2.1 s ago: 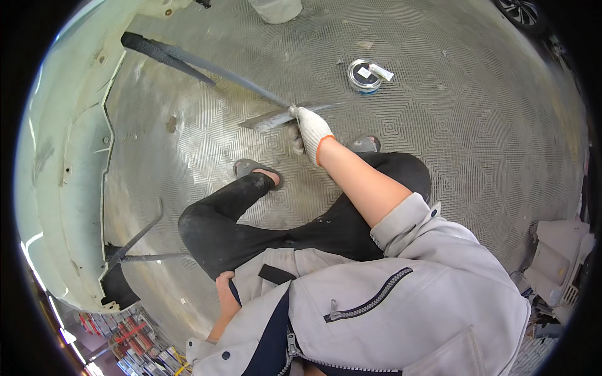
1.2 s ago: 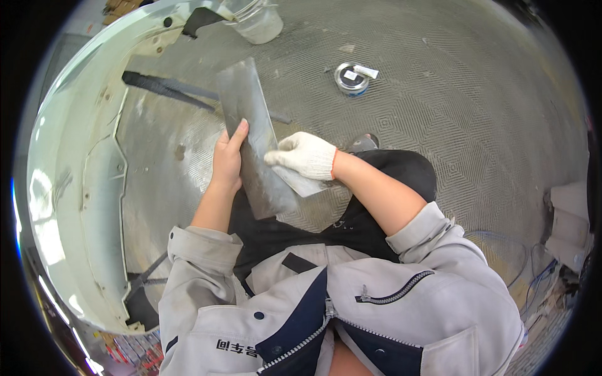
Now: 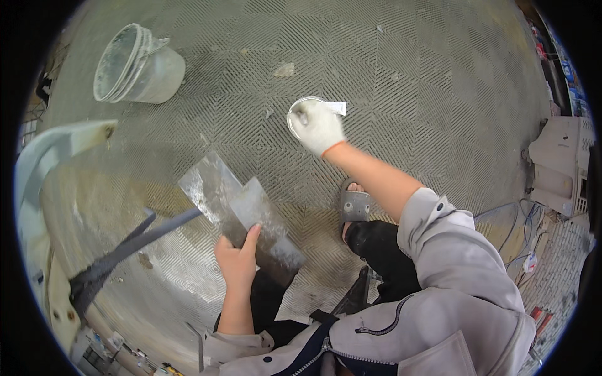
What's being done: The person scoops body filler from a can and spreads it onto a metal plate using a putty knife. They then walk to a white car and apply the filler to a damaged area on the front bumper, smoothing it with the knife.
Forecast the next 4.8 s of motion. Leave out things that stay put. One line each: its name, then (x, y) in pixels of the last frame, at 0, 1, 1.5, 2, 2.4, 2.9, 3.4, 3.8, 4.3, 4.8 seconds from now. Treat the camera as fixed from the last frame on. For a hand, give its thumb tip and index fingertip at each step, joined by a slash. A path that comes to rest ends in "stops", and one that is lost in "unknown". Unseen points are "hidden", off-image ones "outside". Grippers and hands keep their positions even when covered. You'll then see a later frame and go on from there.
large rectangular metal mixing plate: (235, 214) (247, 121) (230, 163) (272, 145) (282, 152) (299, 155) (295, 155) (261, 142) (194, 160) (189, 158)
small metal putty knife: (256, 209) (267, 126) (250, 161) (291, 143) (326, 104) (312, 108) (316, 115) (305, 113) (225, 156) (247, 160)
round silver can lid: (306, 117) (304, 125) (319, 104) (341, 89) stops
small white hardener tube: (333, 108) (381, 72) stops
left hand: (256, 226)/(249, 224) (260, 133)/(256, 133) (244, 171)/(241, 170) (278, 149)/(279, 149) (272, 149)/(280, 147) (291, 152)/(303, 148) (285, 153)/(294, 144) (250, 142)/(251, 136) (184, 160)/(181, 155) (182, 159)/(178, 154)
right hand: (290, 122)/(295, 109) (311, 151)/(300, 109) (313, 118)/(319, 91) (329, 99)/(334, 90) (326, 103)/(331, 98) (326, 116)/(325, 114) (328, 116)/(327, 110) (316, 119)/(317, 107) (240, 163)/(225, 152) (263, 163)/(250, 158)

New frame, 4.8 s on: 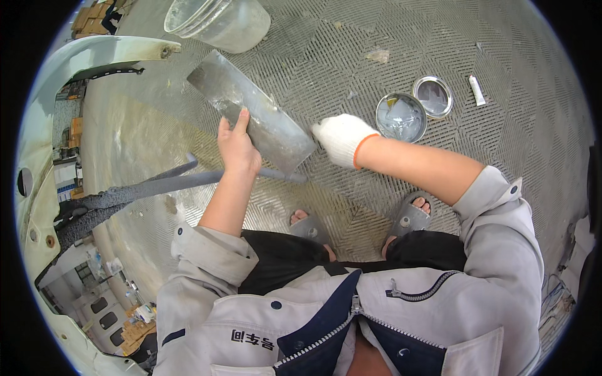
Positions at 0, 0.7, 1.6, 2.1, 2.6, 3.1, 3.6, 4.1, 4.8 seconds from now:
large rectangular metal mixing plate: (253, 112) (281, 121) (275, 128) (283, 134) (289, 149) (274, 144) (285, 120) (287, 126) (272, 118)
small metal putty knife: (318, 134) (313, 110) (328, 103) (336, 133) (335, 142) (339, 112) (321, 108) (330, 141) (334, 115)
left hand: (245, 110)/(242, 104) (263, 106)/(273, 100) (259, 127)/(271, 123) (286, 118)/(303, 121) (304, 117)/(306, 133) (265, 108)/(284, 122) (265, 96)/(266, 96) (279, 104)/(270, 107) (253, 94)/(251, 96)
right hand: (335, 144)/(322, 134) (323, 115)/(316, 121) (329, 94)/(332, 88) (326, 123)/(324, 122) (326, 129)/(327, 128) (332, 95)/(328, 88) (321, 103)/(308, 93) (308, 134)/(303, 132) (318, 99)/(315, 112)

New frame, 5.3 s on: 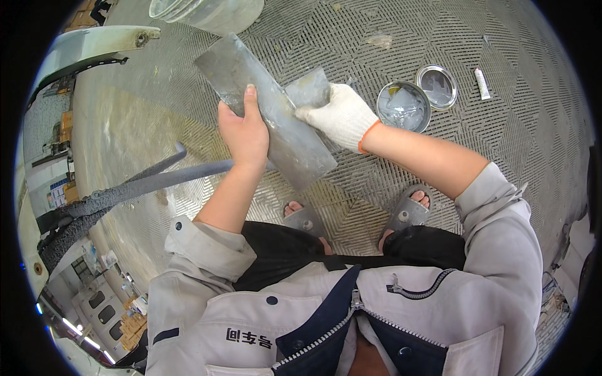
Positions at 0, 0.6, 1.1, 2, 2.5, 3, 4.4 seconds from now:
large rectangular metal mixing plate: (269, 111) (274, 115) (271, 109) (271, 118) (274, 122) (260, 118) (321, 159)
small metal putty knife: (310, 94) (317, 117) (334, 148) (322, 78) (316, 192) (348, 140) (331, 128)
left hand: (249, 89)/(246, 92) (258, 94)/(253, 96) (253, 83)/(249, 86) (250, 90)/(263, 100) (256, 93)/(272, 103) (240, 89)/(257, 104) (324, 132)/(325, 151)
right hand: (300, 113)/(298, 107) (304, 130)/(305, 123) (300, 114)/(296, 119) (313, 58)/(310, 85) (282, 156)/(297, 172) (337, 104)/(333, 115) (316, 69)/(324, 90)

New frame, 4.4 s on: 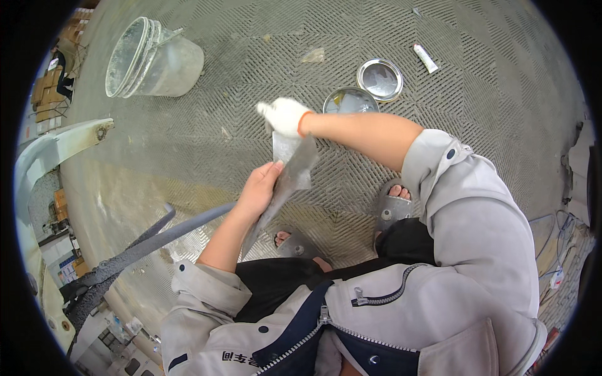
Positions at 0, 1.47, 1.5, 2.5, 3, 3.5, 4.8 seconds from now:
large rectangular metal mixing plate: (285, 188) (339, 159) (339, 159) (340, 162) (343, 159) (301, 154) (316, 151)
small metal putty knife: (290, 155) (341, 106) (341, 106) (344, 121) (343, 87) (353, 99) (330, 107)
left hand: (280, 162)/(287, 179) (319, 137)/(338, 148) (320, 137)/(338, 148) (314, 136)/(336, 143) (321, 138)/(345, 146) (276, 133)/(299, 141) (286, 132)/(308, 137)
right hand: (259, 107)/(274, 122) (348, 110)/(347, 108) (347, 110)/(346, 108) (361, 126)/(357, 128) (349, 87)/(344, 76) (353, 103)/(361, 99) (336, 106)/(330, 104)

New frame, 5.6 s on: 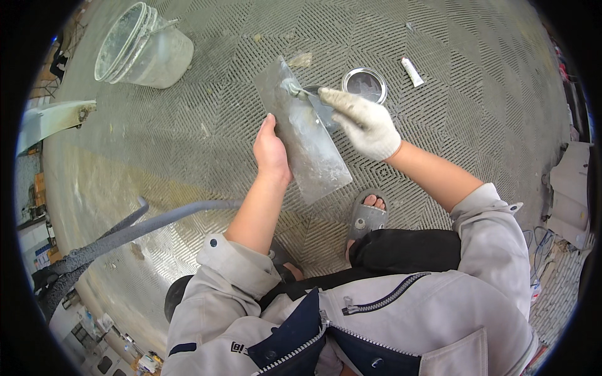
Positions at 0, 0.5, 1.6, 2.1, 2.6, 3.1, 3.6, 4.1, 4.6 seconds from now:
large rectangular metal mixing plate: (302, 132) (272, 128) (222, 173) (222, 175) (232, 168) (239, 163) (241, 160) (254, 153) (251, 163)
small metal putty knife: (322, 105) (304, 116) (192, 164) (196, 170) (204, 160) (211, 154) (211, 152) (216, 142) (211, 145)
round silver can lid: (364, 86) (364, 86) (363, 87) (354, 95) (315, 106) (312, 108) (306, 106) stops
small white hardener tube: (412, 71) (412, 71) (412, 71) (412, 71) (412, 71) (412, 71) (402, 67) (304, 96) (259, 125)
left hand: (269, 116)/(283, 112) (241, 122)/(251, 112) (199, 167)/(212, 159) (198, 169)/(213, 159) (211, 159)/(224, 155) (218, 153)/(231, 150) (221, 150)/(234, 147) (230, 143)/(239, 141) (226, 148)/(235, 146)
right hand: (337, 118)/(324, 95) (336, 131)/(312, 117) (366, 78)/(381, 72) (360, 78)/(363, 84) (318, 141)/(317, 138) (318, 144)/(314, 141) (402, 71)/(407, 68) (306, 96)/(309, 89) (260, 125)/(267, 119)

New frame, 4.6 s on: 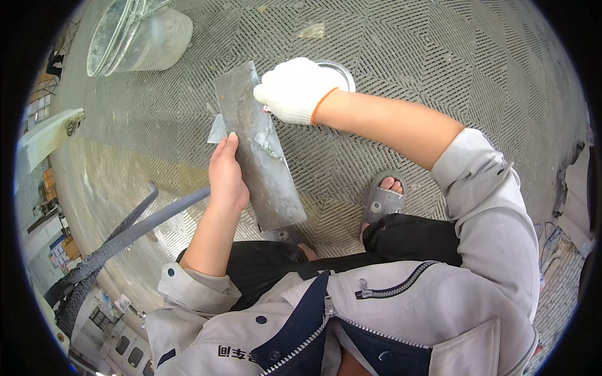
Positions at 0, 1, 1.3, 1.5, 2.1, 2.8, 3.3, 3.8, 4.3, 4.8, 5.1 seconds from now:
large rectangular metal mixing plate: (261, 147) (225, 131) (235, 136) (232, 134) (242, 225) (280, 300) (303, 330) (255, 343) (264, 372) (230, 361) (225, 365)
small metal putty knife: (216, 131) (184, 127) (201, 130) (199, 129) hidden hidden (368, 283) (344, 340) (292, 367) (273, 359) (268, 373)
small white hardener tube: (268, 106) (309, 101) (318, 101) stops
left hand: (233, 133)/(243, 129) (199, 131)/(212, 121) (206, 130)/(218, 121) (205, 129)/(217, 120) (222, 230)/(230, 220) (262, 308)/(273, 293) (275, 340)/(286, 321) (226, 346)/(244, 337) (253, 373)/(260, 359) (214, 363)/(230, 355) (223, 367)/(236, 358)
right hand: (269, 106)/(277, 99) (309, 89)/(310, 77) (323, 119)/(304, 76) (324, 118)/(309, 80) (324, 112)/(320, 76) (305, 265)/(317, 245) (374, 288)/(364, 280) (352, 354)/(352, 328) outside/(292, 359) (290, 365)/(272, 355) outside/(264, 372)

